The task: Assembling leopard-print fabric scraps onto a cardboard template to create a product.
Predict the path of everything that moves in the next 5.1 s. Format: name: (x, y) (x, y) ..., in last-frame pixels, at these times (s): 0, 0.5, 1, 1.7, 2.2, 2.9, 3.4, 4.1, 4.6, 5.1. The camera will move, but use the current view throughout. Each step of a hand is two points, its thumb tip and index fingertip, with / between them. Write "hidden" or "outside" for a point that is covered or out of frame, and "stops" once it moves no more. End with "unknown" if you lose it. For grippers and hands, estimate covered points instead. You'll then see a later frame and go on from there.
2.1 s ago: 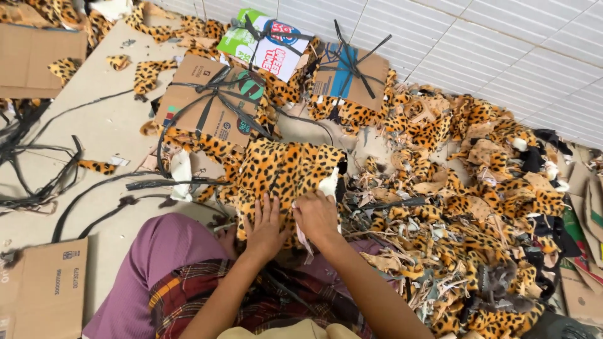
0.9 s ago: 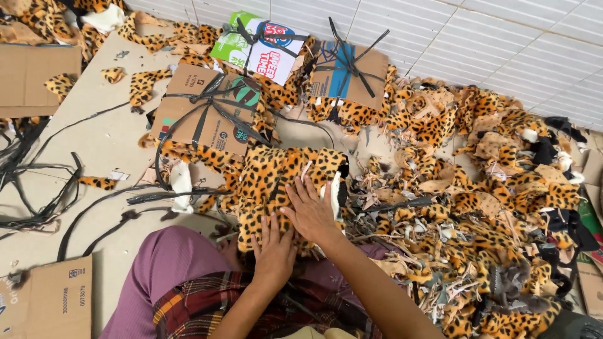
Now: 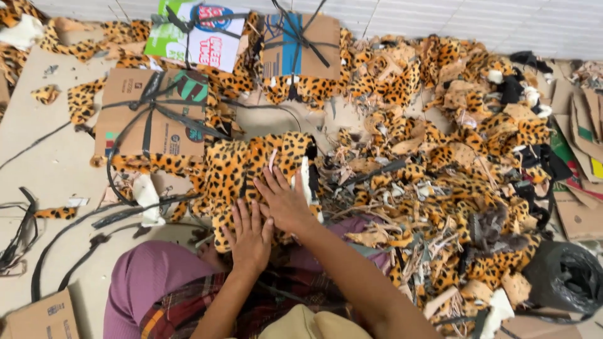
thin pale pink fabric strip: hidden hidden (315, 211) (264, 198) (262, 168) hidden hidden (281, 185) stops
left hand: (269, 220)/(253, 202) (332, 228)/(327, 202) (313, 208)/(315, 208) (272, 208)/(280, 218) (264, 201)/(269, 198) (269, 182)/(258, 165) (268, 182)/(255, 166) (359, 219)/(357, 195) (366, 219)/(368, 212) (350, 206)/(355, 206)
right hand: (257, 205)/(256, 180) (350, 211)/(349, 208) (324, 214)/(322, 210) (270, 188)/(264, 181) (272, 131)/(271, 129) (262, 180)/(260, 156) (261, 181)/(257, 159) (392, 217)/(398, 225) (385, 215)/(384, 216) (387, 247)/(381, 244)

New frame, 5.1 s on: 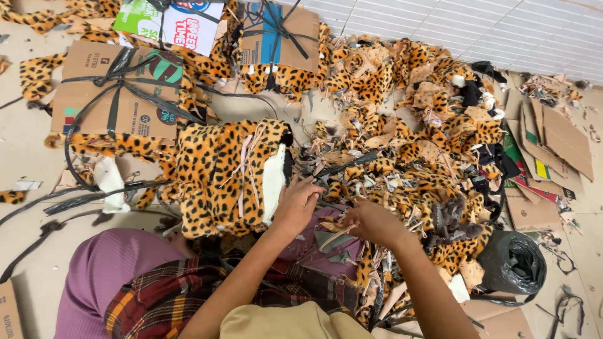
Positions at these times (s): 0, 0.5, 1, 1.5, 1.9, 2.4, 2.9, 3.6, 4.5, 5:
frayed beige fabric strip: (337, 229) (306, 166) hidden hidden hidden (236, 152) stops
narrow leopard-print scrap: hidden hidden hidden hidden hidden hidden (346, 198) (344, 225) (347, 231) (358, 229)
left hand: (317, 193)/(323, 194) (267, 177)/(266, 161) (207, 163)/(192, 146) (227, 168)/(215, 151) (228, 166)/(215, 151) (329, 200)/(323, 177) (332, 204)/(324, 182) (333, 225)/(340, 221) (314, 242)/(317, 240) (329, 240)/(325, 214)
right hand: (353, 232)/(347, 230) (311, 165)/(313, 161) (223, 147)/(225, 121) (223, 162)/(220, 142) (223, 158)/(220, 139) (342, 207)/(340, 205) (353, 187)/(351, 182) (357, 188)/(359, 183) (379, 226)/(374, 220) (367, 219)/(363, 216)

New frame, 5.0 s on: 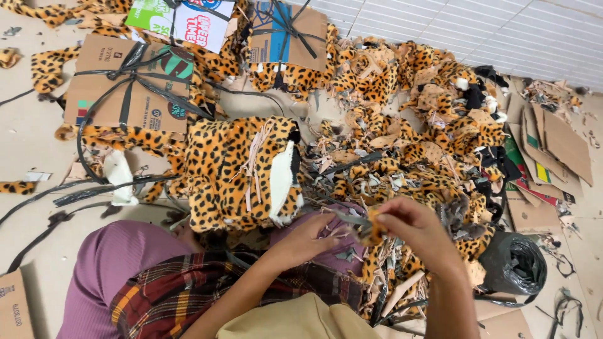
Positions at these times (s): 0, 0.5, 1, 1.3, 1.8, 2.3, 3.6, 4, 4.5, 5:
narrow leopard-print scrap: (371, 227) (328, 223) (317, 230) (233, 180) (188, 168) (207, 142) (211, 167) (217, 154) hidden hidden
left hand: (342, 237)/(337, 212) (320, 228)/(328, 226) (286, 212)/(294, 214) (221, 180)/(229, 184) (172, 174)/(179, 171) (196, 155)/(200, 153) (251, 190)/(236, 169) (243, 201)/(229, 177) (244, 188)/(228, 171) (249, 186)/(238, 168)
right hand: (380, 218)/(376, 215) (344, 214)/(345, 214) (337, 245)/(332, 243) (319, 198)/(317, 195) (256, 154)/(256, 160) (244, 87)/(243, 97) (241, 158)/(242, 144) (226, 147)/(229, 150) (260, 172)/(258, 156) (245, 169)/(246, 148)

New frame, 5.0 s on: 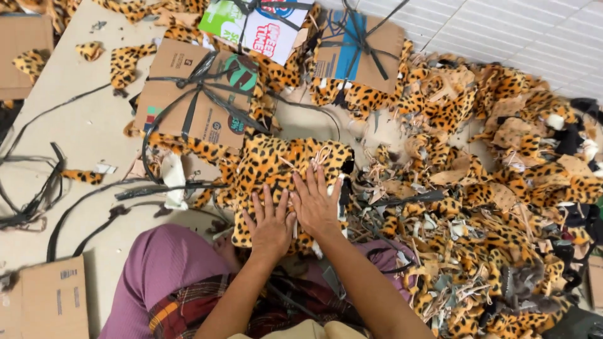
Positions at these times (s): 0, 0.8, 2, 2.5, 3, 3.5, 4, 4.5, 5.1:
long leopard-print scrap: hidden hidden hidden hidden hidden (413, 268) (394, 286) (342, 166) (336, 131)
left hand: (293, 211)/(284, 191) (347, 243)/(341, 217) (301, 243)/(299, 223) (299, 215)/(291, 194) (302, 213)/(292, 191) (384, 261)/(384, 234) (360, 237)/(364, 227) (271, 182)/(287, 171) (263, 188)/(267, 180)
right hand: (292, 194)/(295, 173) (409, 260)/(406, 251) (317, 166)/(315, 141) (298, 196)/(304, 175) (298, 191)/(302, 169) (395, 270)/(408, 276) (375, 245)/(373, 250) (360, 140)/(363, 137) (394, 74)/(398, 79)

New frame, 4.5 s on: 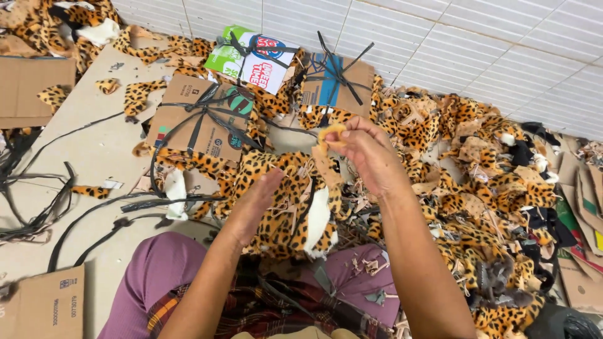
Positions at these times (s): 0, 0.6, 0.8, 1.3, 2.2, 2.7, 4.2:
long leopard-print scrap: (326, 155) (320, 122) (295, 173) (299, 150) hidden hidden hidden
left hand: (265, 174)/(279, 168) (257, 180)/(260, 178) (283, 202)/(284, 200) (285, 189)/(273, 170) (288, 201)/(278, 183) (295, 217)/(287, 196) outside
right hand: (340, 131)/(342, 130) (361, 72)/(365, 77) (306, 199)/(305, 201) (288, 172)/(294, 154) (299, 186)/(308, 172) (302, 214)/(310, 191) outside

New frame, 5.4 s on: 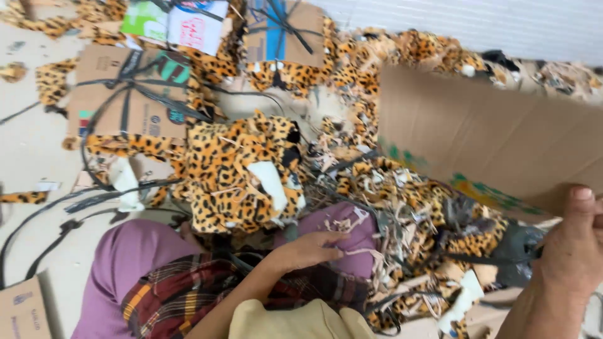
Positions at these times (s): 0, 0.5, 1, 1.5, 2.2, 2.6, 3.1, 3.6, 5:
cardboard piece with green and yellow print: (490, 141) (256, 157) (248, 163) stops
wide black plastic strap: (351, 161) (351, 161) (352, 160) (380, 178) (386, 150) stops
thin black plastic strap: (254, 94) (254, 94) (254, 94) (254, 94) (254, 94) (254, 94) (254, 94) (254, 94) (283, 103)
left hand: (338, 255)/(347, 238) (182, 201)/(176, 192) (215, 202)/(199, 189) (211, 208)/(202, 198) (209, 191)/(192, 170) (238, 174)/(222, 156) (237, 175)/(226, 156) (230, 173)/(210, 161) (252, 171)/(242, 146)
right hand: (586, 197)/(576, 209) (305, 150)/(309, 153) (314, 191)/(314, 179) (416, 185)/(416, 178) (237, 164)/(232, 144) (240, 172)/(234, 143) (238, 168)/(229, 147) (238, 167)/(233, 148) (305, 121)/(316, 133)

